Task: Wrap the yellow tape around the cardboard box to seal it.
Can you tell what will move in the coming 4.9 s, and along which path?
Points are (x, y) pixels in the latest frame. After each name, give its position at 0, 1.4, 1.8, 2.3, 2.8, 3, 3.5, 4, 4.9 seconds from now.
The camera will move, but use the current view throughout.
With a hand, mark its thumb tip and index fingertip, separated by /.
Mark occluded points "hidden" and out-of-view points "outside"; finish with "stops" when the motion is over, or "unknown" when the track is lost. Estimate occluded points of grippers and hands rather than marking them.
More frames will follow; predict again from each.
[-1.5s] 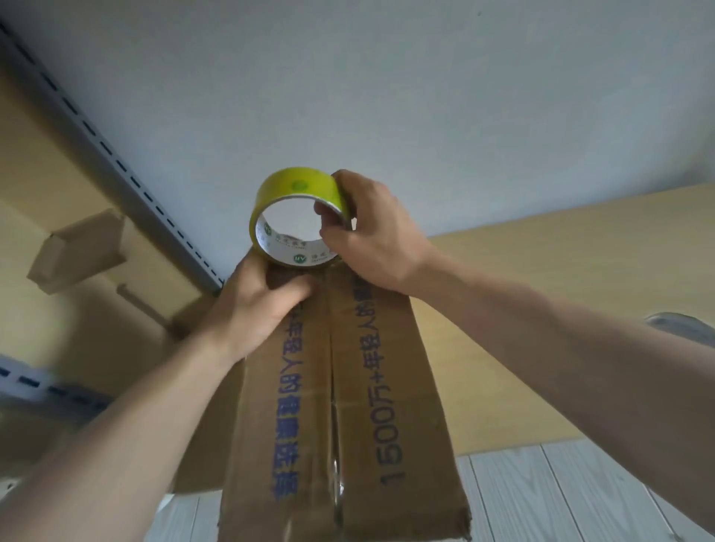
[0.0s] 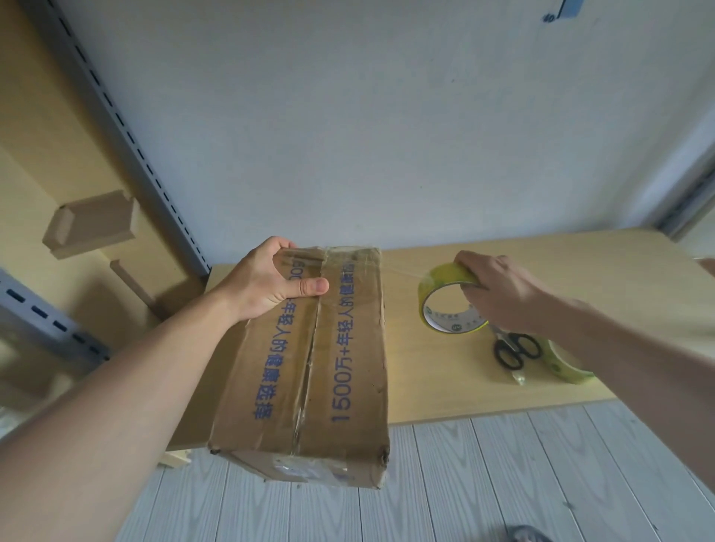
brown cardboard box: (307, 358) (373, 355) (331, 366) (329, 362) (333, 359) (331, 358) (348, 357) (341, 353) (365, 352)
yellow tape roll: (452, 300) (400, 251) (344, 260) (440, 272) (451, 307) (441, 314) (440, 316) (449, 312) (387, 230)
left hand: (331, 283)/(303, 253) (328, 277)/(330, 250) (321, 290)/(330, 246) (316, 291)/(311, 242) (323, 291)/(318, 242) (329, 293)/(346, 259) (434, 327)/(392, 250) (412, 314)/(406, 249) (337, 265)/(339, 212)
right hand: (472, 286)/(472, 284) (427, 254)/(416, 243) (367, 261)/(362, 247) (453, 253)/(433, 241) (461, 294)/(453, 288) (453, 301)/(450, 297) (453, 302)/(451, 298) (468, 313)/(466, 296) (413, 240)/(414, 241)

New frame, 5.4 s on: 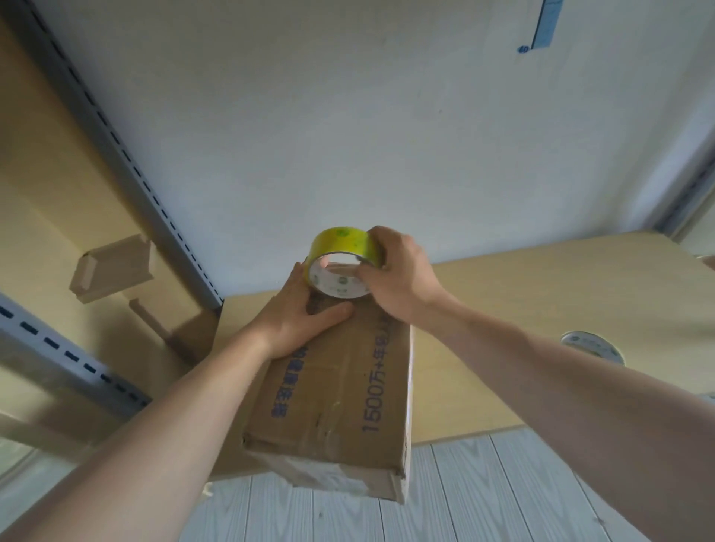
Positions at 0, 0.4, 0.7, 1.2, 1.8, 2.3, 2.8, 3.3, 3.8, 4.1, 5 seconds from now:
brown cardboard box: (335, 386) (336, 371) (335, 373) (342, 373) (348, 374) (391, 392) (392, 382) (390, 382) (393, 385) (392, 385) (351, 370)
yellow tape roll: (342, 263) (486, 287) (483, 309) (443, 345) (441, 301) (391, 287) (469, 281) (514, 312) (487, 341) (485, 344) (369, 259)
left hand: (353, 304)/(335, 263) (349, 304)/(322, 255) (349, 302)/(320, 254) (365, 300)/(372, 263) (380, 294)/(349, 239) (354, 305)/(341, 258) (373, 318)/(355, 269) (375, 318)/(359, 268) (452, 326)/(408, 259) (475, 338)/(430, 266) (312, 298)/(301, 244)
right hand: (366, 264)/(368, 259) (497, 267)/(478, 261) (494, 288)/(480, 279) (460, 330)/(454, 327) (461, 298)/(452, 279) (409, 284)/(405, 274) (498, 263)/(473, 251) (526, 295)/(505, 285) (503, 330)/(484, 322) (501, 331)/(481, 320) (383, 252)/(385, 242)

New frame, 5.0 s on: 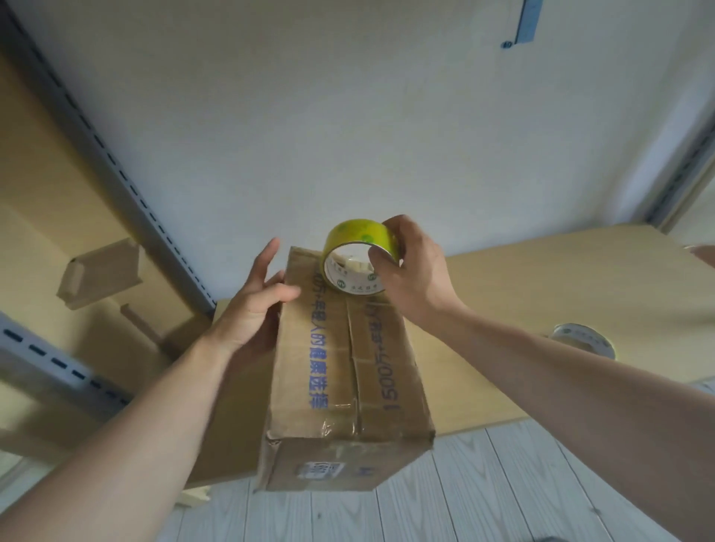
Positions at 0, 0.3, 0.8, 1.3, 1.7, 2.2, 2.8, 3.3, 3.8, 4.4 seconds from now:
brown cardboard box: (344, 369) (303, 379) (296, 375) (297, 374) (297, 372) (320, 369) (366, 373) (359, 383) stops
yellow tape roll: (360, 257) (308, 266) (355, 269) (418, 293) (391, 327) (408, 331) (396, 276) (342, 297) (431, 303) (499, 349)
left hand: (303, 298)/(291, 244) (304, 295)/(297, 249) (285, 300)/(283, 250) (290, 297)/(288, 251) (323, 281)/(286, 251) (398, 324)/(335, 251) (340, 299)/(307, 272) (334, 331)/(329, 280) (329, 335)/(327, 280) (333, 335)/(333, 284)
right hand: (373, 250)/(375, 239) (333, 270)/(324, 241) (378, 250)/(353, 238) (431, 269)/(414, 268) (413, 318)/(405, 314) (429, 319)/(419, 316) (417, 272)/(411, 247) (367, 301)/(361, 275) (445, 289)/(430, 278) (508, 329)/(493, 319)

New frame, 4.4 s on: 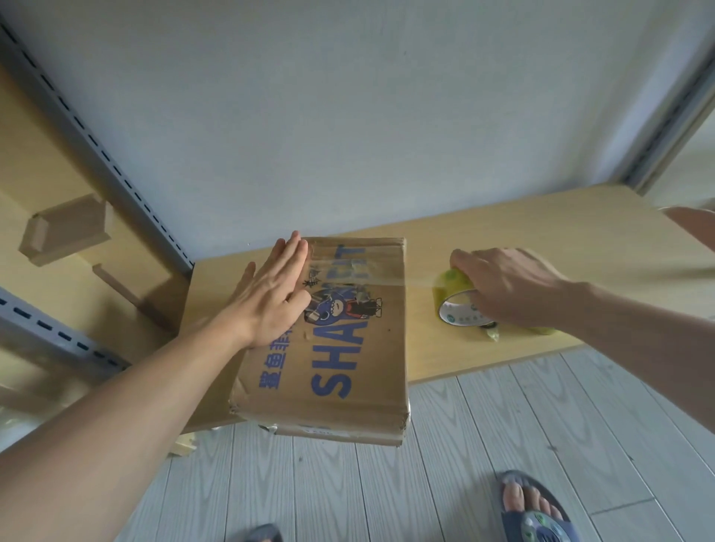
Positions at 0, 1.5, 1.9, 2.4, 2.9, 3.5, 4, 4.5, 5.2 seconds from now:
brown cardboard box: (330, 335) (331, 331) (328, 332) (329, 332) (310, 329) (323, 337) (318, 328) (321, 329) (314, 342)
yellow tape roll: (464, 297) (434, 317) (436, 314) (425, 258) (358, 236) (325, 230) (429, 252) (401, 290) (330, 249)
left hand: (304, 287)/(305, 238) (367, 264)/(306, 235) (313, 271)/(289, 285) (265, 276)/(262, 276) (294, 265)/(282, 201) (320, 275)/(289, 219) (316, 275)/(279, 221) (373, 268)/(319, 204) (274, 288)/(259, 247)
right hand: (474, 279)/(460, 271) (440, 334)/(451, 308) (407, 362)/(394, 385) (416, 320)/(427, 344) (349, 239)/(376, 199) (356, 221)/(340, 208) (444, 238)/(435, 235) (419, 277)/(408, 275) (353, 243)/(335, 226)

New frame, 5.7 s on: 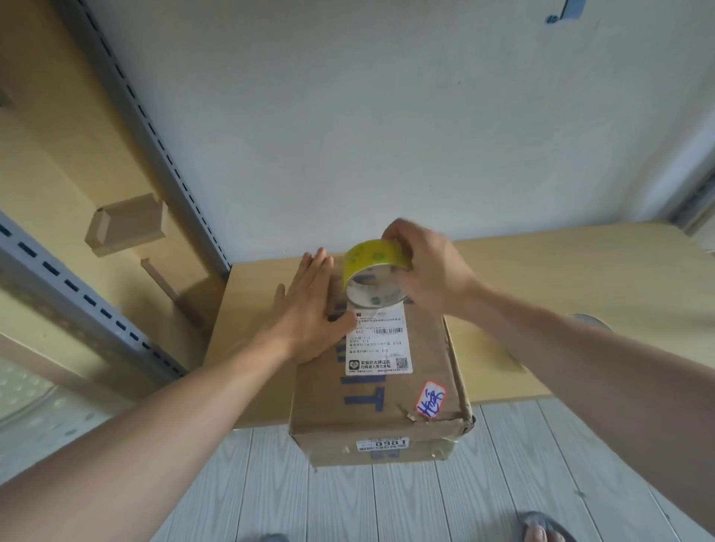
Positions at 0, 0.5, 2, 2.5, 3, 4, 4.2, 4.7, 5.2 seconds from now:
brown cardboard box: (375, 358) (376, 352) (344, 343) (343, 349) (335, 350) (340, 343) (332, 342) (411, 340) (346, 343)
yellow tape roll: (377, 274) (496, 289) (422, 277) (345, 252) (351, 254) (421, 321) (416, 319) (485, 313) (413, 272)
left hand: (358, 309)/(333, 253) (360, 311)/(331, 252) (379, 278)/(341, 202) (299, 302)/(291, 244) (327, 293)/(305, 231) (363, 253)/(311, 227) (336, 245)/(299, 235) (389, 242)/(359, 242) (281, 263)/(285, 267)
right hand: (398, 271)/(385, 250) (514, 284)/(496, 268) (453, 280)/(457, 275) (366, 249)/(360, 234) (378, 245)/(356, 221) (437, 305)/(418, 305) (439, 309)/(422, 298) (501, 309)/(496, 304) (437, 272)/(430, 283)

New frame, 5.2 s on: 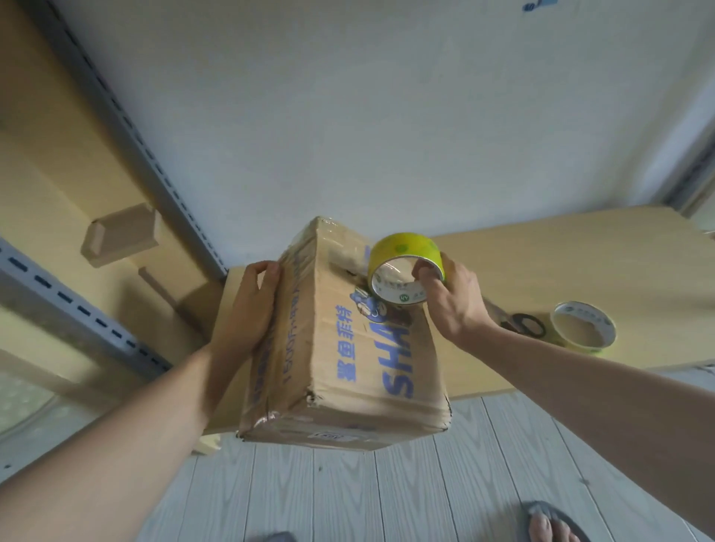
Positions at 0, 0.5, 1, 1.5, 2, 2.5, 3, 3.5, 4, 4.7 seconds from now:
brown cardboard box: (341, 341) (371, 341) (359, 358) (361, 349) (358, 350) (359, 350) (364, 352) (353, 344) (300, 335) (335, 347)
yellow tape roll: (404, 268) (382, 265) (356, 277) (411, 273) (466, 301) (466, 297) (454, 316) (449, 303) (331, 245) (293, 259)
left hand: (273, 265)/(278, 269) (283, 266)/(294, 264) (350, 322)/(334, 259) (339, 295)/(331, 256) (346, 301)/(340, 256) (352, 315)/(341, 258) (453, 328)/(382, 258) (422, 312)/(381, 239) (257, 273)/(257, 239) (313, 303)/(292, 259)
right hand: (426, 266)/(420, 278) (398, 264)/(399, 262) (376, 280)/(366, 260) (433, 264)/(410, 253) (483, 286)/(463, 280) (486, 287)/(468, 280) (470, 303)/(459, 298) (470, 301)/(467, 275) (359, 247)/(357, 230) (321, 263)/(326, 254)

